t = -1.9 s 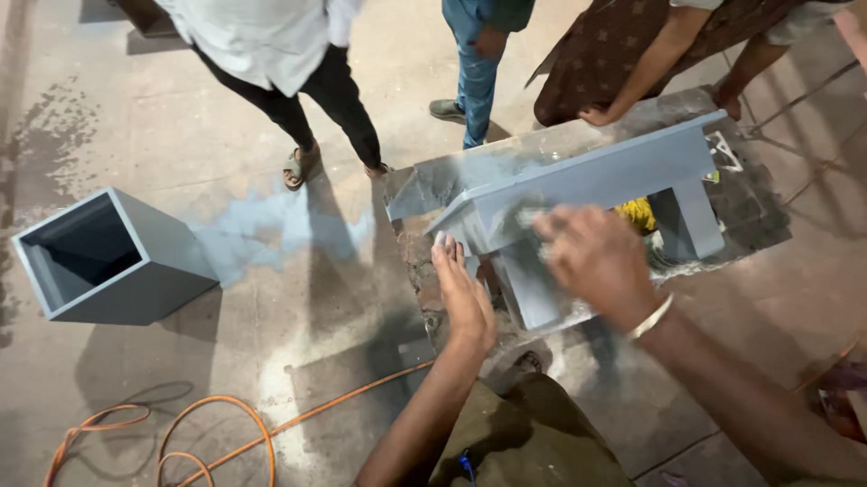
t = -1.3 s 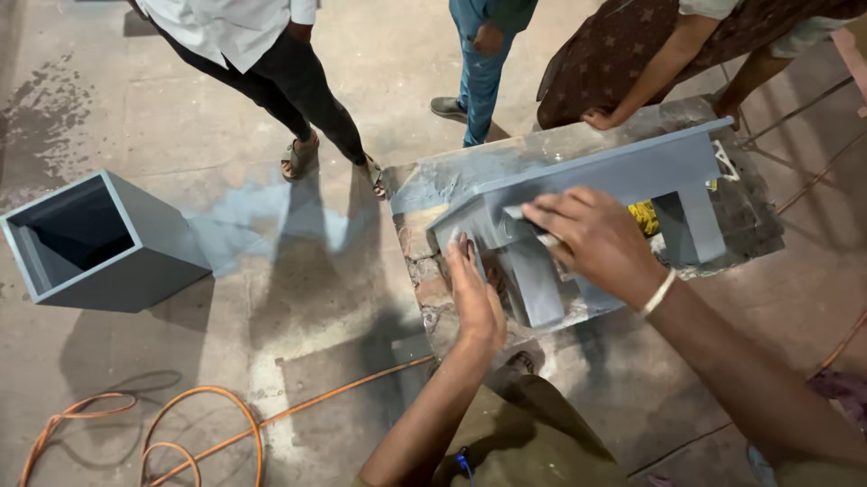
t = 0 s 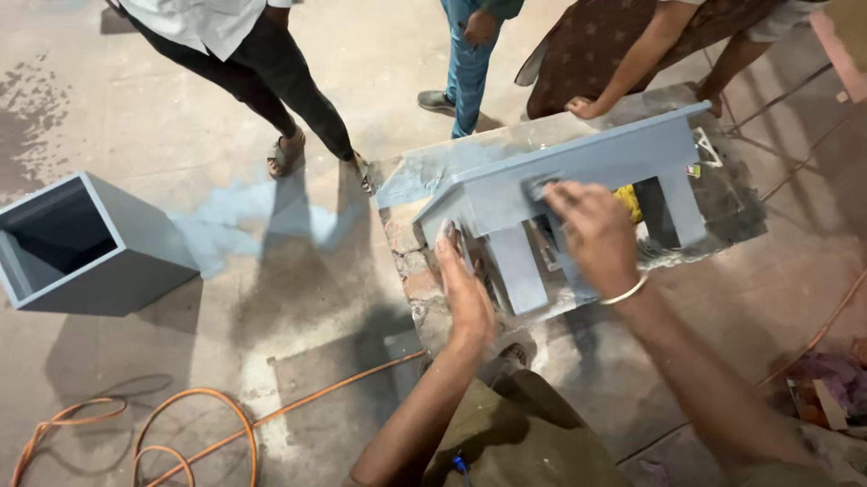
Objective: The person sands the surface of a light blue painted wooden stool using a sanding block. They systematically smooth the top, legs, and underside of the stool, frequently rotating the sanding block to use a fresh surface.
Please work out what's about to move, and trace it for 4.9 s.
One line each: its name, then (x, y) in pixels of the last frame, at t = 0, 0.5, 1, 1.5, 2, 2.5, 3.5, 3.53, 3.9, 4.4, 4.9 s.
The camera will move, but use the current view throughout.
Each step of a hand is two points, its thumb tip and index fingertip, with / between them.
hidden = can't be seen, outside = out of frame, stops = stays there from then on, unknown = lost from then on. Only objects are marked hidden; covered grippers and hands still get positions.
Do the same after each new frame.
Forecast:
flat grey and black sanding block: (545, 192) (576, 186) (587, 188) (608, 183) (570, 213) (644, 200) (680, 165) (678, 175) (675, 153) (688, 171) (685, 180)
left hand: (439, 243)/(448, 221) (442, 244)/(450, 219) (427, 250)/(433, 218) (528, 257)/(556, 240) (564, 275)/(584, 265) (581, 239)/(588, 234) (626, 231)/(602, 209) (629, 238)/(600, 212) (639, 265)/(579, 234) (611, 245)/(591, 223) (608, 228)/(594, 222)
right hand: (563, 210)/(543, 183) (571, 186)/(572, 168) (597, 210)/(583, 178) (622, 208)/(612, 182) (587, 216)/(575, 194) (665, 221)/(648, 187) (695, 189)/(675, 163) (696, 191)/(676, 165) (683, 169)/(671, 138) (706, 189)/(689, 172) (699, 198)/(681, 167)

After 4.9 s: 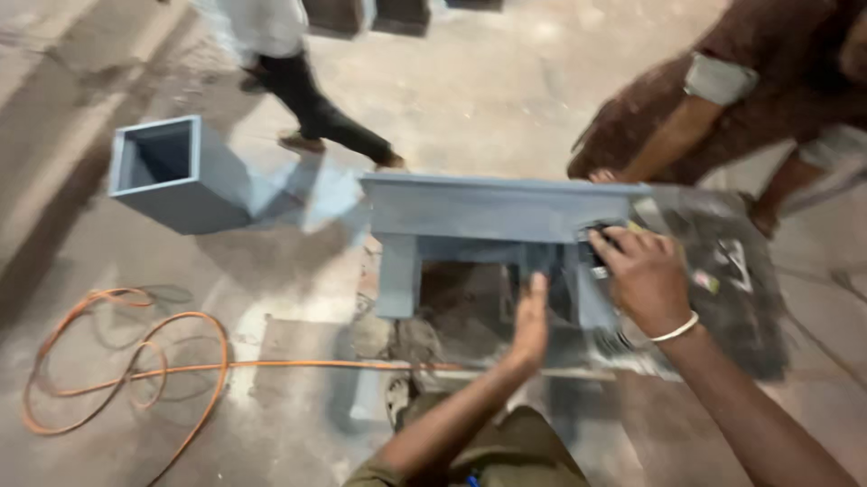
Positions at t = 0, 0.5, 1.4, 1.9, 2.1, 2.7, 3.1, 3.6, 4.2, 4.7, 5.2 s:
flat grey and black sanding block: (595, 248) (598, 223) (549, 247) (573, 224) (462, 222) (433, 258) (504, 218) (494, 273) (426, 257) (426, 247) (428, 248)
left hand: (535, 280)/(542, 277) (537, 270)/(538, 264) (503, 261)/(530, 259) (475, 285)/(502, 284) (470, 293)/(495, 290) (479, 297)/(505, 296) (473, 299)/(498, 298) (455, 311)/(480, 314) (368, 302)/(416, 291) (367, 293)/(413, 277) (369, 293)/(412, 272)
right hand: (607, 270)/(590, 233) (608, 243)/(600, 213) (565, 265)/(547, 231) (569, 228)/(577, 220) (453, 236)/(462, 228) (453, 269)/(449, 239) (496, 222)/(503, 209) (495, 281)/(490, 275) (434, 270)/(430, 255) (433, 263)/(426, 245) (441, 261)/(433, 245)

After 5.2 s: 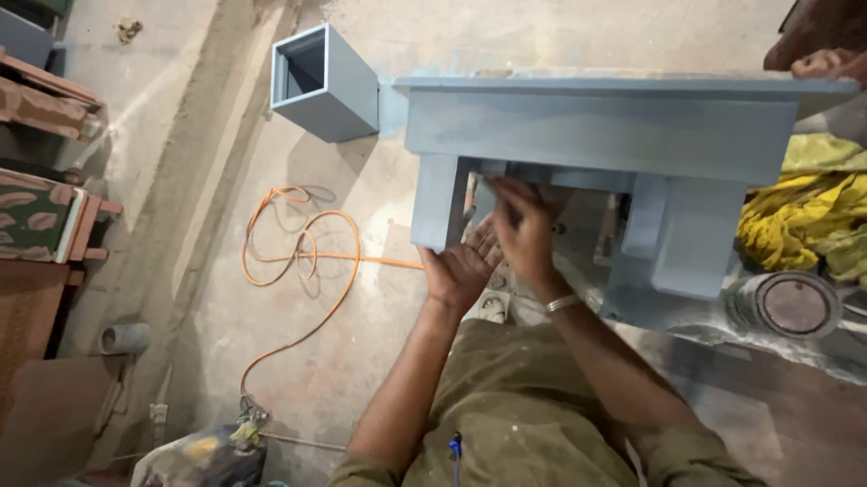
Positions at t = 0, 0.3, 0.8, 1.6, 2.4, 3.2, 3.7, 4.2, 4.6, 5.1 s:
flat grey and black sanding block: (485, 185) (482, 185) (510, 217) (433, 193) (556, 283) (666, 350) (701, 410) (731, 337) (670, 225) (645, 220)
left hand: (419, 228)/(474, 209) (420, 234)/(479, 212) (426, 231)/(477, 213) (421, 231)/(493, 224) (469, 251)/(493, 254) (581, 288)/(590, 299) (640, 326)/(644, 344) (626, 286)/(639, 302) (572, 249)/(586, 252) (569, 243)/(588, 252)
right hand: (498, 202)/(492, 182) (492, 204)/(486, 183) (517, 225)/(510, 203) (442, 208)/(431, 178) (562, 290)/(563, 280) (667, 359)/(660, 345) (706, 426)/(708, 411) (725, 346)/(721, 343) (670, 233)/(672, 228) (647, 222)/(652, 220)

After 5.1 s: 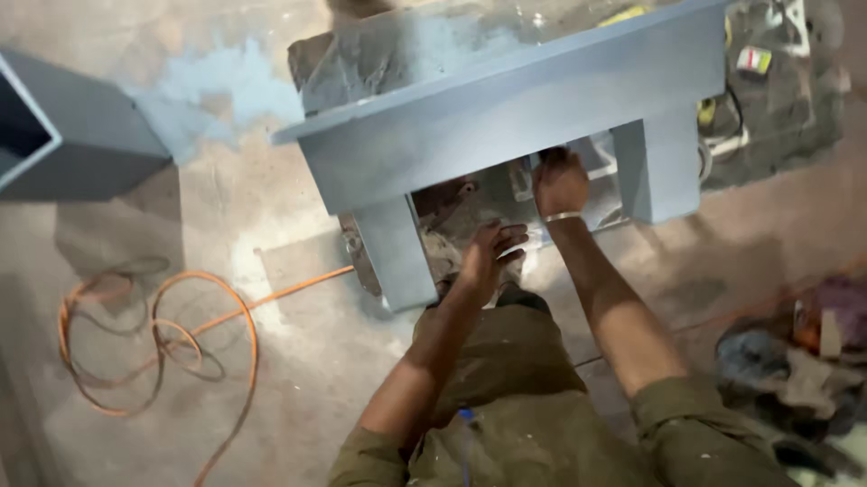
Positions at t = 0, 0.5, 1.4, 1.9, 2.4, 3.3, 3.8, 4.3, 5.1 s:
light blue wooden stool: (508, 129) (508, 129) (508, 129) (508, 129) (508, 129) (508, 129) (508, 129) (561, 118) (506, 98)
flat grey and black sanding block: (539, 162) hidden hidden hidden (563, 167) (547, 146) (604, 215) (804, 189) (713, 158)
left hand: (490, 223)/(508, 220) (497, 224)/(510, 225) (470, 206)/(502, 214) (488, 214)/(516, 219) (489, 217)/(513, 221) (493, 230)/(519, 230) (511, 233)/(523, 227) (678, 104)/(624, 79) (580, 128)/(541, 98)
right hand: (543, 163)/(545, 159) (548, 155)/(556, 153) (556, 130)/(548, 118) (546, 134)/(549, 126) (565, 169)/(564, 157) (557, 151)/(546, 137) (616, 214)/(614, 207) (816, 199)/(809, 173) (724, 163)/(720, 150)

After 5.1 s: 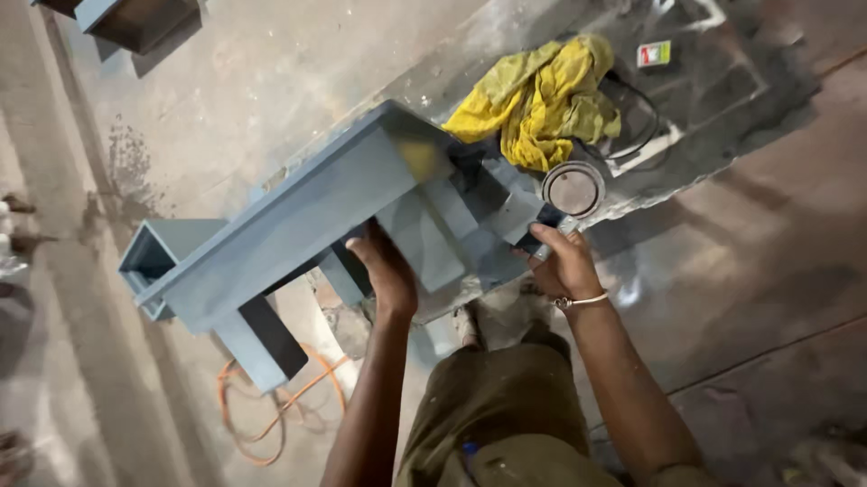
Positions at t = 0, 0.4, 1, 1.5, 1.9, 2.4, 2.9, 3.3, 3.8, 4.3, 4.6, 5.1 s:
light blue wooden stool: (305, 230) (322, 225) (327, 218) (319, 247) (295, 271) (242, 319) (299, 321) (351, 281) (347, 266) stops
flat grey and black sanding block: (528, 223) (531, 217) (512, 203) (526, 195) (472, 209) (478, 275) (485, 341) (592, 314) (714, 228) (722, 214) (660, 224) (665, 226)
round metal tin lid: (574, 191) (574, 191) (574, 191) (574, 191) (574, 191) (574, 191) (574, 191) (574, 191) (574, 191) (636, 232) (589, 213) (565, 240)
left hand: (349, 242)/(368, 209) (358, 243)/(372, 213) (335, 251)/(385, 205) (368, 239)/(393, 222) (419, 239)/(384, 209) (201, 316)/(293, 243) (245, 358)/(272, 317) (294, 341)/(329, 301) (615, 278)/(577, 234) (647, 249)/(615, 208) (572, 224)/(568, 209) (538, 253)/(547, 235)
right hand: (539, 226)/(535, 213) (536, 218)/(532, 206) (522, 211)/(526, 208) (537, 200)/(535, 184) (473, 218)/(470, 207) (413, 289)/(410, 268) (496, 362)/(496, 328) (609, 325)/(600, 288) (729, 229)/(721, 209) (725, 215)/(714, 209) (658, 229)/(661, 217) (622, 239)/(629, 231)

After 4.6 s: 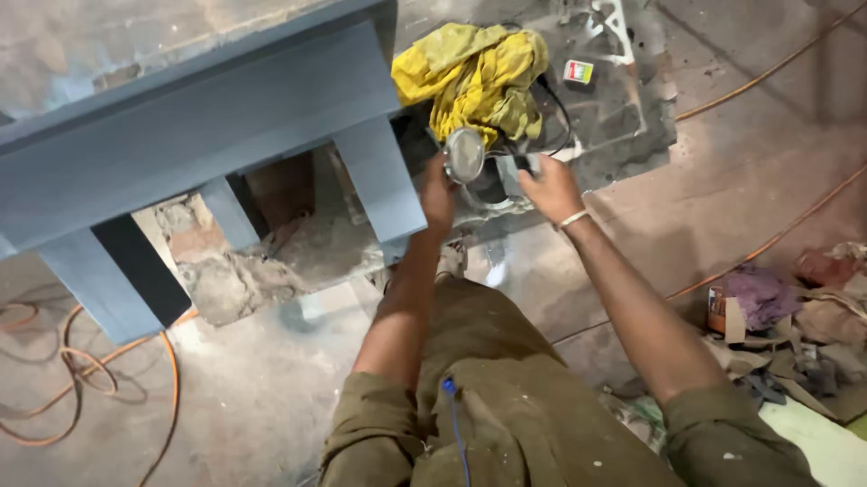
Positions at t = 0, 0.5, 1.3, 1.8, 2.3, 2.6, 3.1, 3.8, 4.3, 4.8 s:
flat grey and black sanding block: (522, 169) (524, 173) (529, 178) (581, 192) (510, 200) (195, 246) (6, 202) (26, 202) (25, 210) (19, 199)
round metal tin lid: (465, 154) (439, 177) (453, 177) (496, 171) (487, 178) (487, 178) hidden hidden hidden hidden
left hand: (449, 160)/(447, 146) (414, 183)/(424, 168) (455, 197)/(449, 176) (505, 196)/(498, 162) (461, 225)/(449, 193) (271, 254)/(280, 239) (49, 224)/(86, 198) (15, 213)/(64, 180) (15, 208)/(68, 172) (22, 212)/(68, 175)
right hand: (519, 172)/(523, 163) (489, 181)/(495, 176) (533, 176)/(534, 171) (587, 194)/(583, 181) (517, 220)/(516, 196) (228, 263)/(204, 243) (59, 236)/outside (55, 219)/(2, 183) (53, 222)/outside (53, 218)/outside

